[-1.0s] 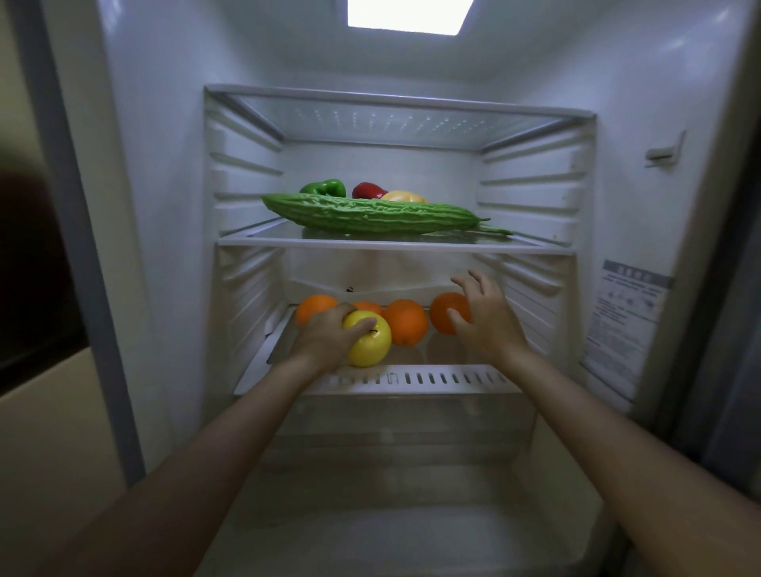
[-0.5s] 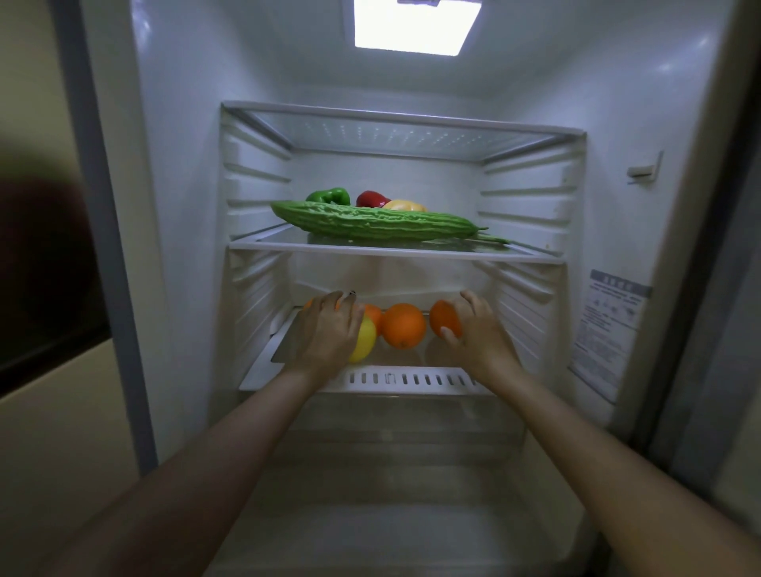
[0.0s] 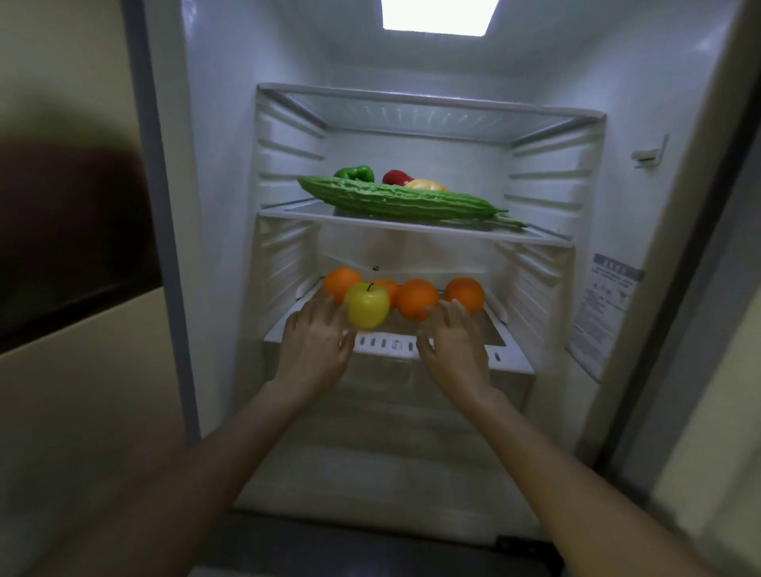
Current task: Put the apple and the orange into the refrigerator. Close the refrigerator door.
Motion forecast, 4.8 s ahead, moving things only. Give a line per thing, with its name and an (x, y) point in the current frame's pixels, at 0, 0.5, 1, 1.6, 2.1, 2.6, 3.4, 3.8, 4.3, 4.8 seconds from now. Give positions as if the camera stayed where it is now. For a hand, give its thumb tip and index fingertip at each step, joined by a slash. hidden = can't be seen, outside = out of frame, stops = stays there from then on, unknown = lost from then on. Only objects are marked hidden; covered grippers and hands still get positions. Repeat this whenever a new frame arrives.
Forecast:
refrigerator door: (719, 416) (719, 416) (719, 416) (719, 416) (719, 416) outside outside (542, 339) (492, 274) (477, 252)
left hand: (349, 332)/(338, 316) (291, 495)/(282, 456) outside unknown
right hand: (422, 333)/(430, 312) (441, 497)/(459, 458) outside unknown

